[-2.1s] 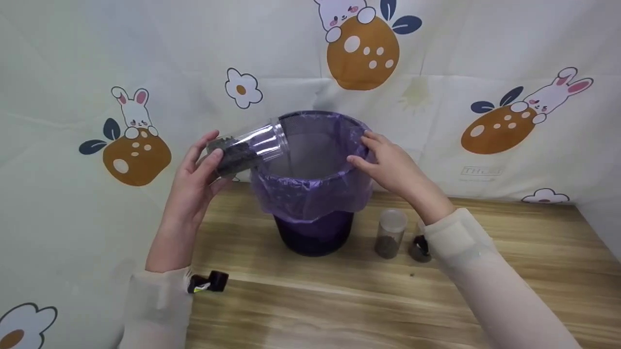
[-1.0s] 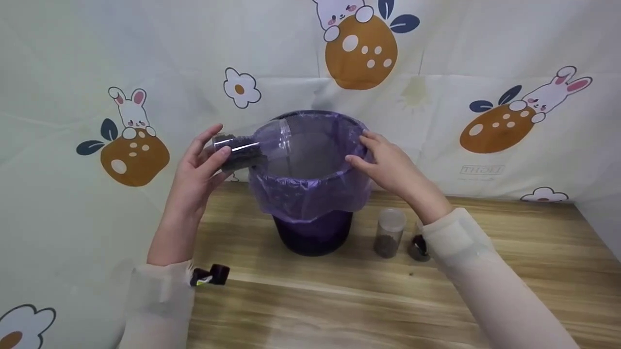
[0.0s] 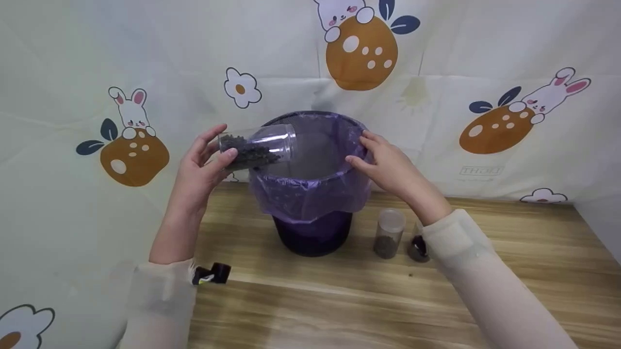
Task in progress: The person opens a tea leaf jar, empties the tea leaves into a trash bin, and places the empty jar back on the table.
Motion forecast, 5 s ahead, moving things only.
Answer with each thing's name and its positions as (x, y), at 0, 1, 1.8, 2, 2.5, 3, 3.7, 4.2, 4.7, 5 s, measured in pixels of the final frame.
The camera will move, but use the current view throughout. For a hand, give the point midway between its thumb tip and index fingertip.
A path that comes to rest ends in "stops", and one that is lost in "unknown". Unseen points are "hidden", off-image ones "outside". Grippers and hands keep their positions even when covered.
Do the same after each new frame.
large clear plastic jar: (256, 147) (260, 147) (261, 146) (263, 145) (265, 145) (267, 146) stops
left hand: (228, 139) (231, 136) (234, 136) (235, 135) (237, 134) (238, 135) stops

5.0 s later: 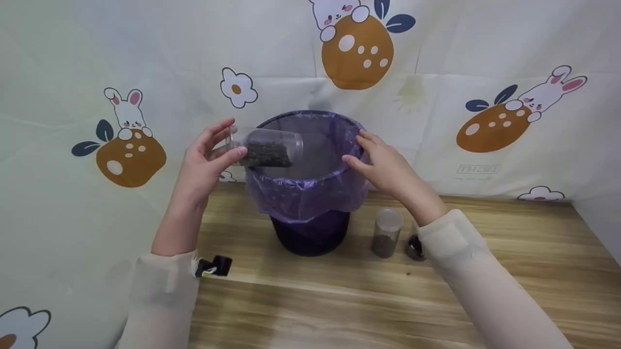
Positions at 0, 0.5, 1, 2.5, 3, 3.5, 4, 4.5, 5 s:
large clear plastic jar: (266, 147) (267, 147) (268, 147) (274, 149) (277, 150) (277, 150) (280, 150) stops
left hand: (237, 136) (238, 137) (239, 137) (250, 138) (255, 136) (258, 137) (262, 137) (268, 131) (273, 135)

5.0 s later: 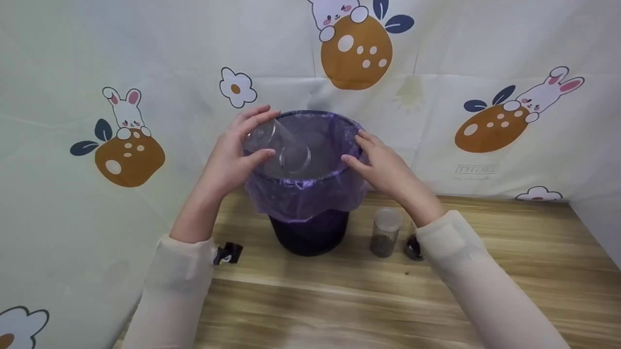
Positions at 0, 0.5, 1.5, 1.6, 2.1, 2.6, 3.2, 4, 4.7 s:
large clear plastic jar: (279, 145) (279, 143) (273, 134) (273, 131) (271, 128) (279, 150) (278, 122) (305, 128) (334, 171)
left hand: (272, 135) (270, 135) (248, 139) (247, 140) (245, 139) (277, 136) (240, 123) (277, 154) (305, 192)

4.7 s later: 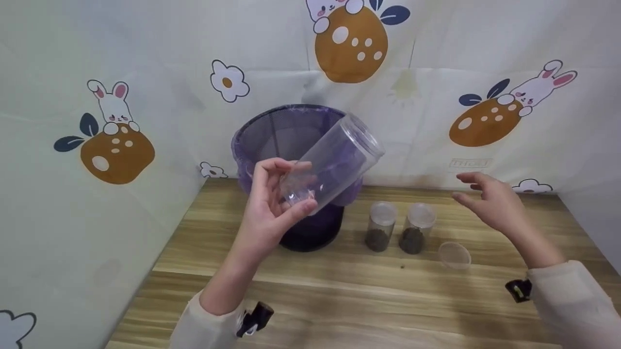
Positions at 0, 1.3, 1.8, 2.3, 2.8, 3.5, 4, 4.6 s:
large clear plastic jar: (330, 166) (331, 188) (330, 192) (336, 197) (344, 204) (362, 229) (365, 240) (368, 248)
clear plastic lid: (454, 256) (451, 254) (452, 254) (463, 236) (459, 227) (436, 226) (411, 233) (405, 242)
left hand: (301, 187) (305, 206) (305, 208) (308, 212) (317, 219) (334, 239) (342, 249) (345, 254)
right hand: (450, 187) (443, 259) (446, 256) (451, 240) (446, 231) (427, 229) (407, 235) (399, 240)

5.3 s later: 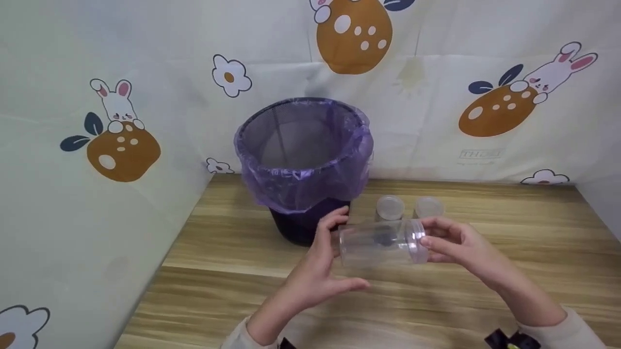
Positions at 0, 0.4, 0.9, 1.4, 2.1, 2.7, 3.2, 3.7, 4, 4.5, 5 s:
large clear plastic jar: (381, 243) (385, 244) (394, 234) (442, 186) (483, 186) (489, 202) (488, 214) stops
clear plastic lid: (418, 241) (422, 242) (432, 228) (480, 184) (514, 181) (511, 191) (502, 200) (499, 204) stops
left hand: (352, 245) (354, 244) (368, 234) (374, 224) (375, 246) (374, 256) (375, 259) (374, 261) (374, 261) (373, 261) (377, 265)
right hand: (415, 234) (418, 238) (429, 227) (480, 181) (508, 177) (502, 188) (493, 198) (489, 204) (487, 205) (479, 198) (449, 195)

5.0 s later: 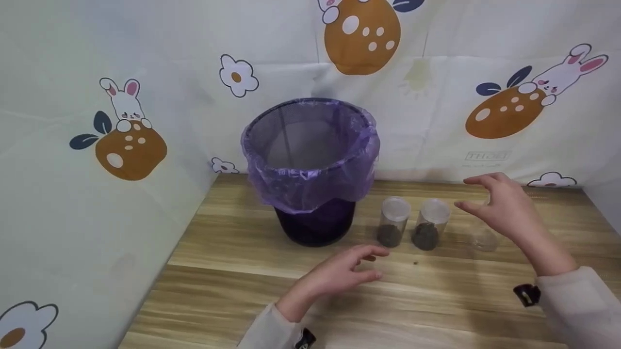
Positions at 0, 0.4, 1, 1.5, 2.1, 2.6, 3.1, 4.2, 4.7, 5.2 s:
slim jar of tea leaves: (431, 225) (430, 224) (437, 231) (424, 234) (396, 237) (385, 232) (382, 235) (384, 238) (381, 239) (380, 233)
left hand: (382, 266) (380, 267) (372, 257) (373, 256) (374, 256) (364, 242) (356, 237) (360, 233) (354, 232) (345, 230)
right hand: (456, 197) (426, 211) (432, 215) (424, 217) (409, 216) (413, 221) (411, 229) (409, 224) (407, 231) (400, 223)

